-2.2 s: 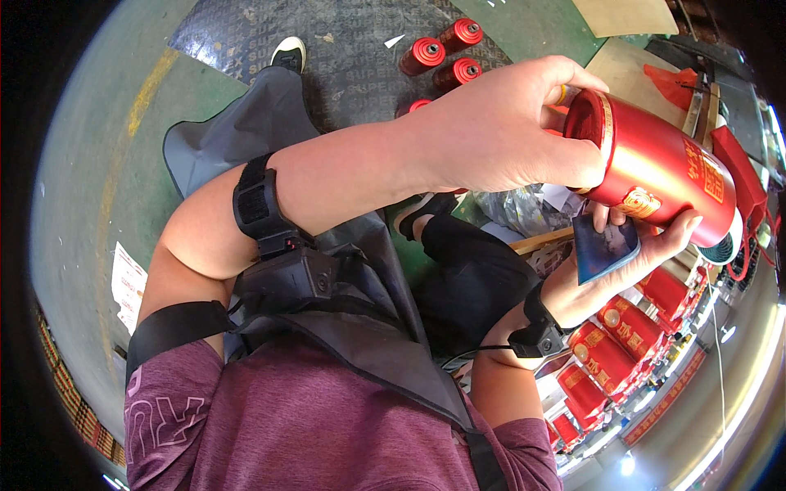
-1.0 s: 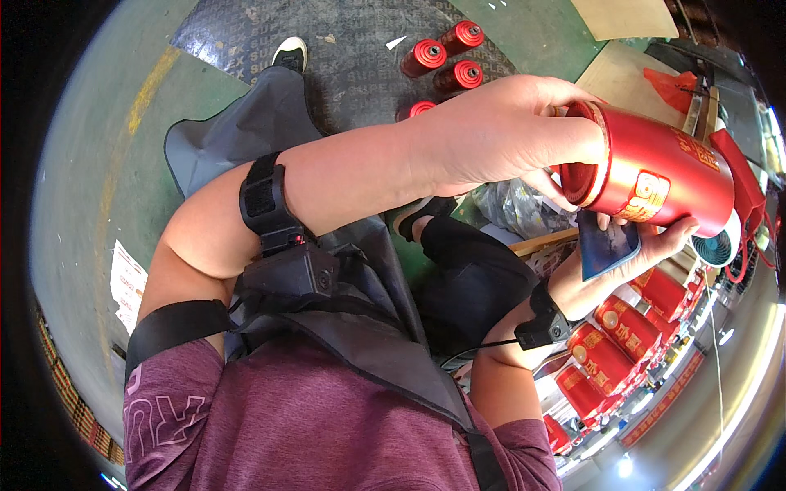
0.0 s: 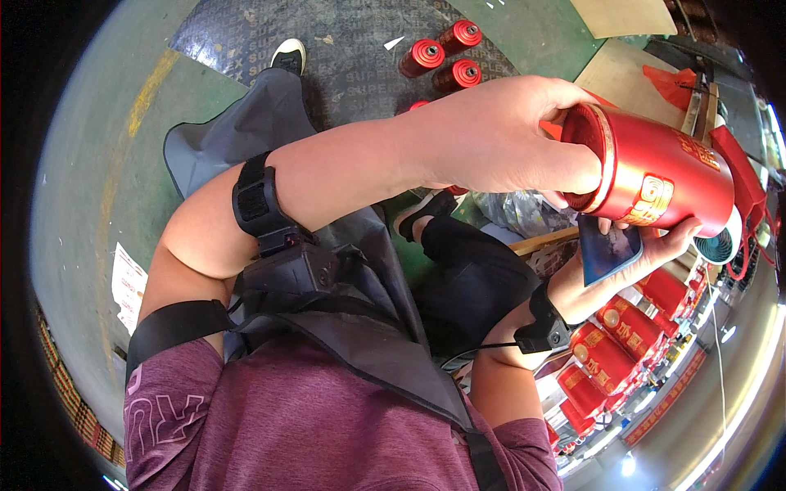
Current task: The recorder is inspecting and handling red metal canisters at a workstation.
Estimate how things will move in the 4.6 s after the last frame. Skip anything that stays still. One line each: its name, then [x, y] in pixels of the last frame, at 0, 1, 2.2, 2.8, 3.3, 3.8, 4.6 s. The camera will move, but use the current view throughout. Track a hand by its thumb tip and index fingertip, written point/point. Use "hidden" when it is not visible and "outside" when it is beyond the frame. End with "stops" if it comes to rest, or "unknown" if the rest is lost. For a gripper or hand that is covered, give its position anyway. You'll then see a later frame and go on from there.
left hand: [585, 177]/[607, 131] [577, 183]/[604, 126] [578, 182]/[601, 129] [573, 175]/[599, 133] [575, 173]/[597, 133] [577, 177]/[598, 134] [593, 214]/[598, 116]
right hand: [702, 227]/[676, 183] [701, 237]/[682, 186] [699, 219]/[675, 181] [699, 223]/[677, 183] [698, 223]/[678, 186] [700, 223]/[678, 180] [695, 249]/[682, 192]

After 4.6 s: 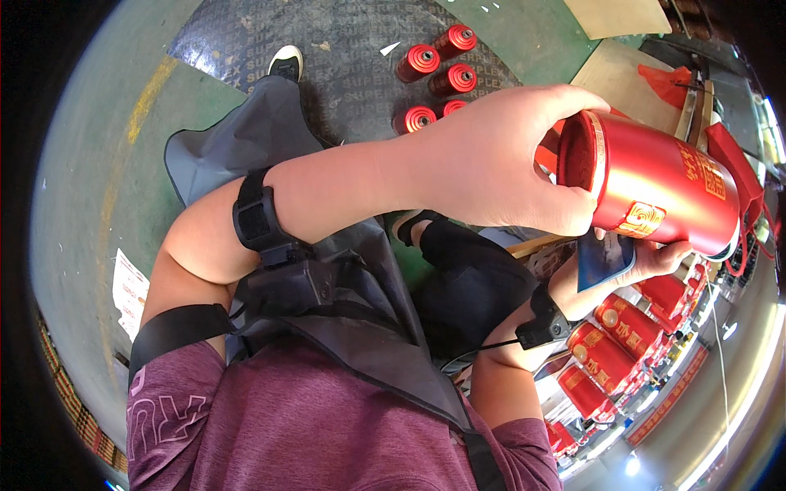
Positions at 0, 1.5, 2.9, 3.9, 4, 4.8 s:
left hand: [587, 215]/[591, 119] [590, 186]/[599, 124] [593, 189]/[600, 123] [593, 189]/[598, 121] [593, 189]/[599, 121] [591, 201]/[604, 118]
right hand: [691, 248]/[677, 192] [700, 235]/[680, 187] [698, 234]/[677, 188] [699, 234]/[677, 186] [699, 234]/[676, 186] [704, 248]/[688, 193]

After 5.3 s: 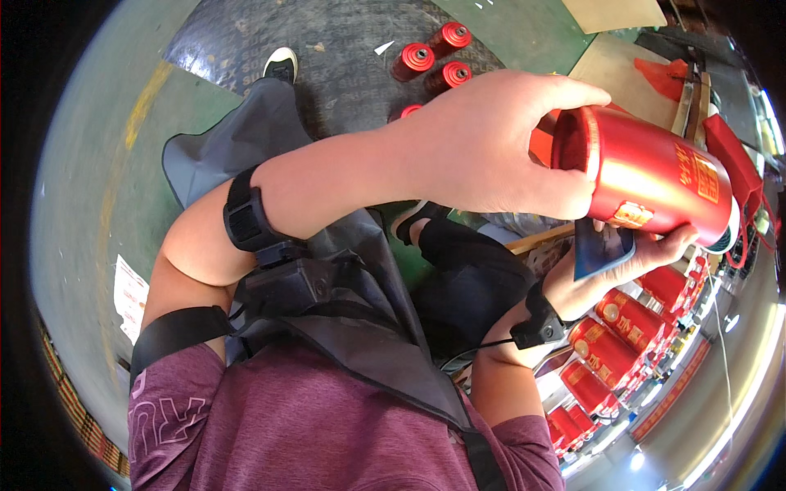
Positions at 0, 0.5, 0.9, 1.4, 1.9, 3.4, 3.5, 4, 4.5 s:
red metal canister with gold lettering: [643, 173] [629, 171] [629, 173] [636, 178] [636, 178] [645, 182] [646, 182] [652, 186] [658, 192]
left hand: [582, 195]/[591, 129] [542, 173]/[571, 137] [550, 186]/[571, 136] [569, 192]/[567, 143] [567, 208]/[570, 142] [588, 182]/[588, 142] [589, 177]/[589, 138] [595, 173]/[604, 139] [583, 176]/[593, 166]
right hand: [699, 232]/[685, 189] [684, 195]/[660, 173] [685, 201]/[660, 174] [690, 213]/[670, 178] [690, 215]/[671, 180] [696, 221]/[680, 187] [697, 222]/[680, 187] [698, 231]/[677, 191] [702, 238]/[683, 200]

